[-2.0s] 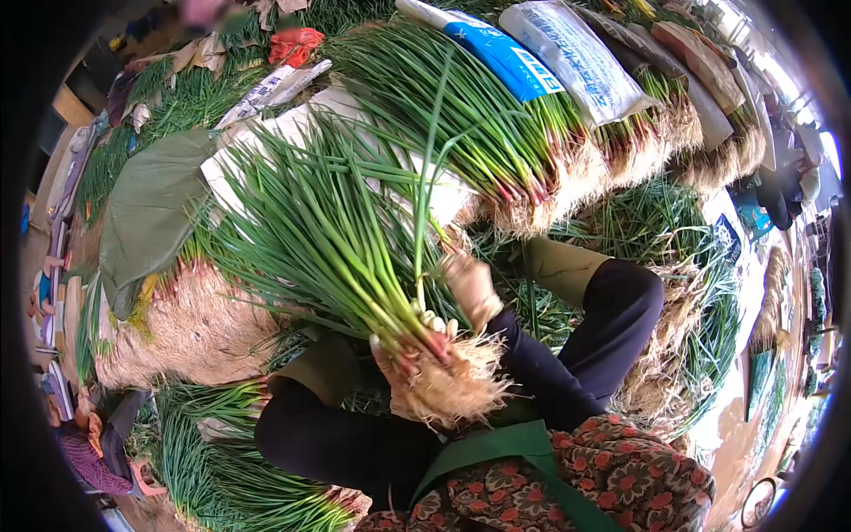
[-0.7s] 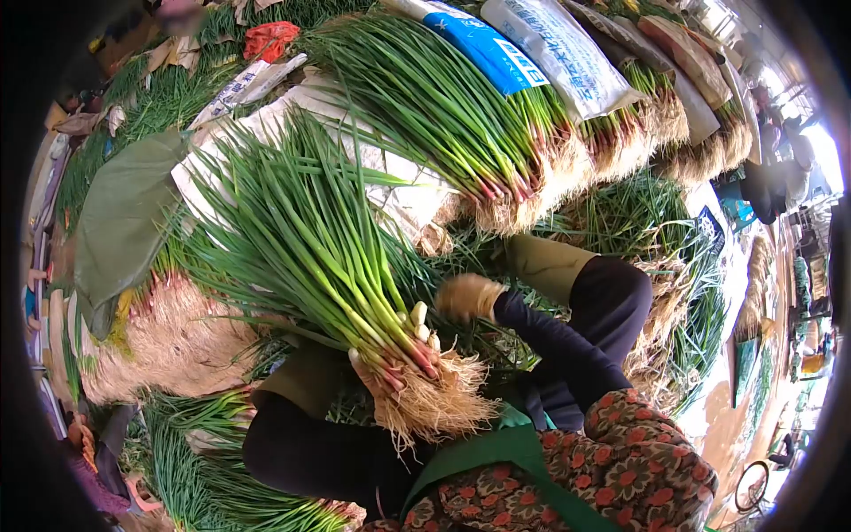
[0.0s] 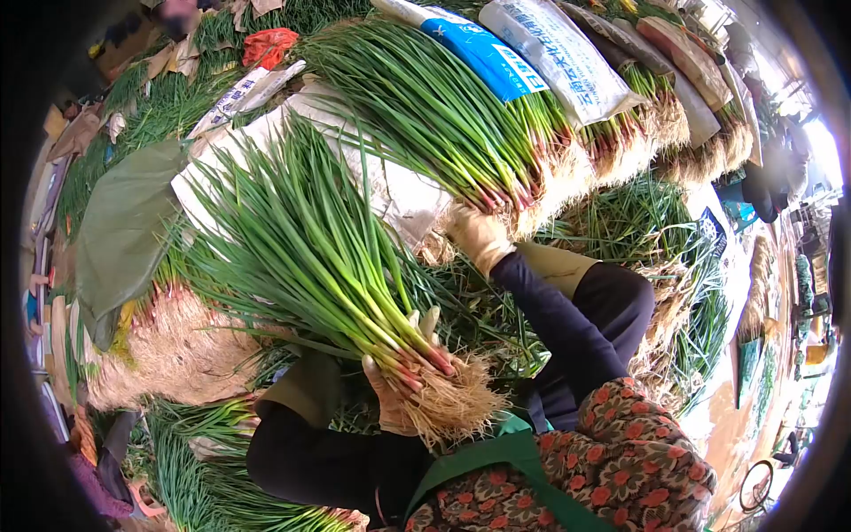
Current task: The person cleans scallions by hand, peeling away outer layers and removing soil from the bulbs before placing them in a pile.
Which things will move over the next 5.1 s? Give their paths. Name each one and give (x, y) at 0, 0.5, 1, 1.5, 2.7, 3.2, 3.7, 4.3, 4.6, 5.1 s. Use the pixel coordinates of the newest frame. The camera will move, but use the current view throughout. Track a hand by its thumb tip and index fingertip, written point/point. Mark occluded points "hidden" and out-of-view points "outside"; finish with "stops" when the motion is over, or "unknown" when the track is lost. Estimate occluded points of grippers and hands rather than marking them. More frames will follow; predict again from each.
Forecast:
large bunch of scallions: (343, 282) (339, 283) (352, 291) (356, 296) (350, 284) (353, 277) (354, 284) (338, 270) (344, 287) (334, 299)
left hand: (362, 357)/(411, 317) (357, 360)/(414, 323) (369, 352)/(428, 323) (363, 361)/(421, 333) (360, 352)/(414, 317) (361, 349)/(414, 311) (364, 345)/(412, 318) (358, 357)/(417, 323) (358, 365)/(416, 327) (347, 374)/(407, 334)
right hand: (451, 232)/(456, 223) (462, 221)/(478, 218) (468, 361)/(456, 346) (443, 271)/(444, 286) (462, 259)/(465, 248) (470, 217)/(480, 212) (494, 213)/(495, 196) (456, 299)/(455, 291) (452, 367)/(444, 366) (416, 304)/(420, 325)

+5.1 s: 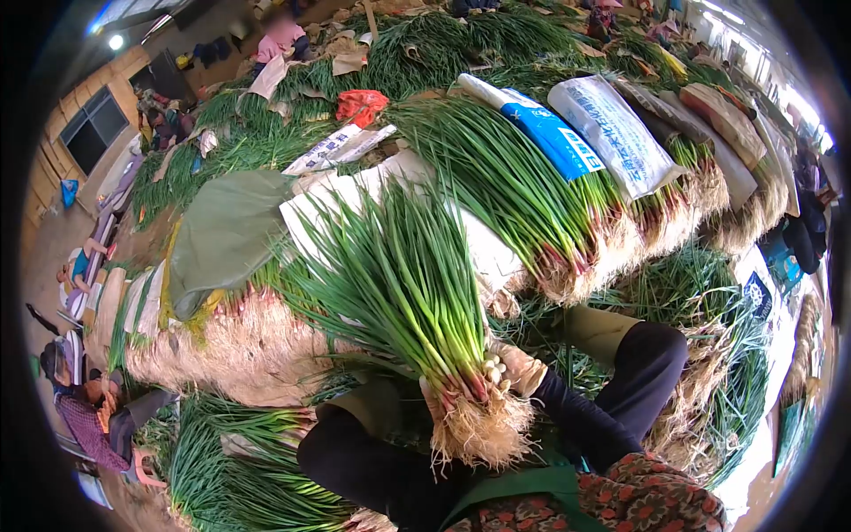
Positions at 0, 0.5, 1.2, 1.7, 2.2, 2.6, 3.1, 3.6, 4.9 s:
large bunch of scallions: (425, 317) (430, 317) (436, 318) (447, 291) (468, 264) (422, 249) (427, 256) (375, 343) (423, 395)
left hand: (424, 376)/(477, 353) (431, 382)/(484, 358) (437, 380)/(491, 357) (475, 337)/(503, 329) (496, 264)/(521, 256) (426, 248)/(441, 225) (421, 285)/(437, 262) (371, 376)/(389, 348) (473, 427)/(491, 421)
right hand: (485, 337)/(485, 355) (483, 336)/(487, 349) (511, 364)/(513, 370) (520, 369)/(508, 344) (538, 333)/(534, 311) (557, 403)/(547, 396) (557, 378)/(549, 383) (482, 348)/(469, 332) (465, 360)/(451, 358)

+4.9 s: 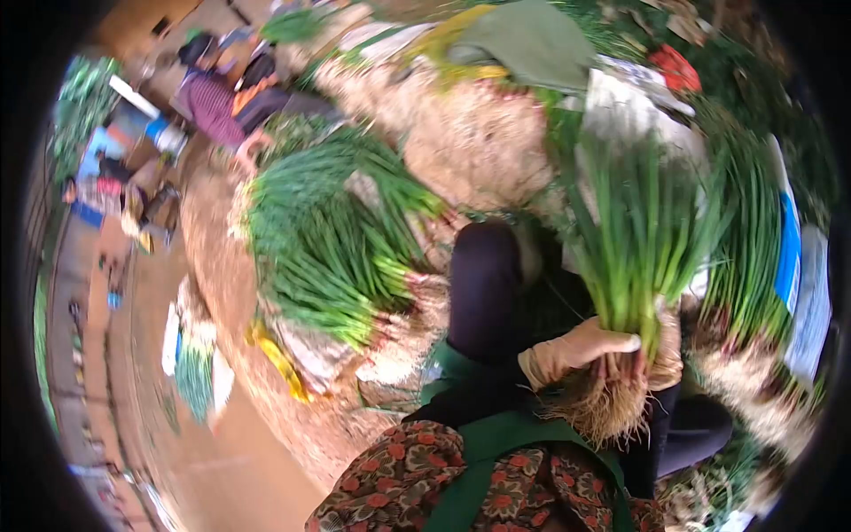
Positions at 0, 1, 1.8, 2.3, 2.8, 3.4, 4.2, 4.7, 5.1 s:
large bunch of scallions: (632, 279) (348, 269) (350, 257) hidden hidden hidden hidden hidden hidden
small bunch of scallions: hidden hidden hidden hidden (643, 268) (661, 263) (657, 250) (648, 253) (670, 258)
left hand: (636, 339)/(643, 349) (388, 292)/(393, 297) (418, 261)/(423, 255) (415, 257)/(426, 247) (430, 244)/(432, 240) (633, 250)/(639, 246) (657, 287)/(659, 288) (645, 290)/(644, 286) (639, 302)/(635, 313)
right hand: (659, 295)/(645, 285) (387, 288)/(394, 259) (515, 145)/(517, 140) (606, 295)/(607, 290) (574, 331)/(578, 321) (658, 265)/(651, 261) (699, 334)/(703, 332) (652, 285)/(653, 288) (640, 306)/(643, 309)

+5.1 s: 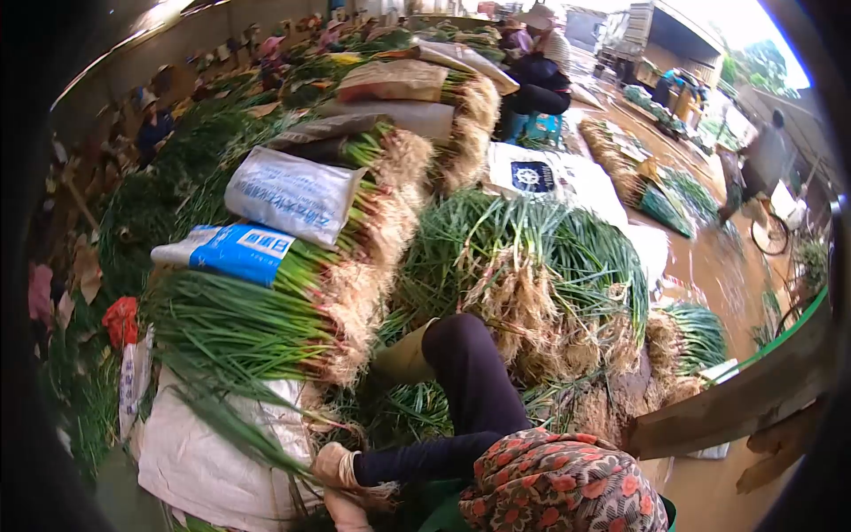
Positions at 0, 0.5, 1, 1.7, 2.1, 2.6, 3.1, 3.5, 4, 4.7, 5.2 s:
small bunch of scallions: (273, 452) (286, 465) (286, 477) (296, 480) (298, 484) (274, 494) hidden hidden hidden hidden hidden
medium bunch of scallions: hidden hidden hidden hidden hidden hidden hidden hidden (287, 442) (268, 459) (285, 455)
left hand: (323, 476)/(335, 471) (322, 493)/(333, 480) (341, 507)/(344, 495) (342, 502)/(347, 490) (343, 501)/(343, 490) (301, 498)/(299, 482) unknown
right hand: (326, 476)/(328, 471) (350, 443)/(350, 438) (343, 496)/(338, 488) (347, 489)/(342, 488) (331, 481)/(334, 480) (346, 511)/(342, 510) (355, 459)/(352, 456) (308, 427)/(308, 416) (328, 454)/(332, 452) (319, 431)/(316, 421) (319, 453)/(319, 448)

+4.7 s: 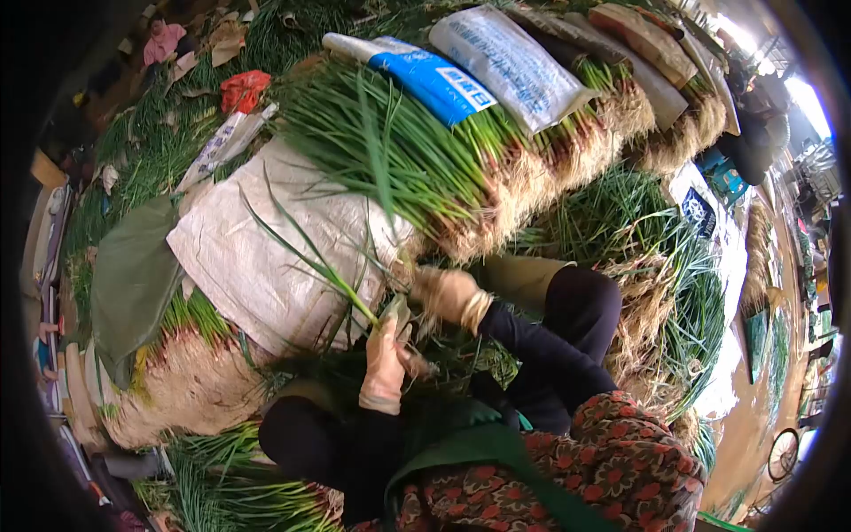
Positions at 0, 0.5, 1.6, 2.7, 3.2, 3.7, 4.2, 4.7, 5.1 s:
medium bunch of scallions: (340, 286) (359, 291) (343, 285) (376, 293) (332, 307) (372, 296) (372, 300) (358, 305) (338, 309)
left hand: (390, 316)/(399, 305) (396, 325)/(407, 330) (385, 321)/(397, 313) (404, 331)/(417, 335) (374, 318)/(386, 305) (398, 316)/(413, 312) (405, 335)/(409, 330) (392, 334)/(399, 337) (362, 347)/(385, 328)
right hand: (417, 291)/(419, 279) (396, 310)/(397, 304) (440, 302)/(431, 295) (515, 247)/(512, 232) (475, 223)/(477, 199) (408, 333)/(410, 319) (411, 303)/(407, 307) (411, 297)/(404, 306) (437, 274)/(436, 276)

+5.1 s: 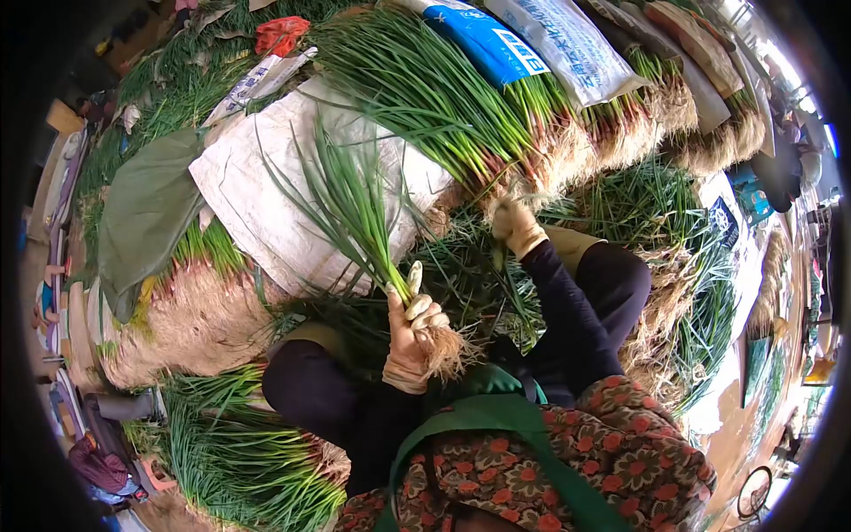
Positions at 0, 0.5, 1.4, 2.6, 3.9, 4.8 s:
medium bunch of scallions: (372, 246) (360, 234) (386, 240) (332, 251) (369, 248) (356, 242)
left hand: (392, 289)/(419, 271) (407, 275)/(415, 282) (435, 275)/(446, 272) (356, 300)/(369, 294) (419, 293)/(428, 288) (404, 283)/(417, 271)
right hand: (473, 227)/(471, 229) (527, 180)/(535, 161) (460, 280)/(462, 255) (459, 262)/(458, 262) (445, 269)/(441, 267) (465, 214)/(475, 205)

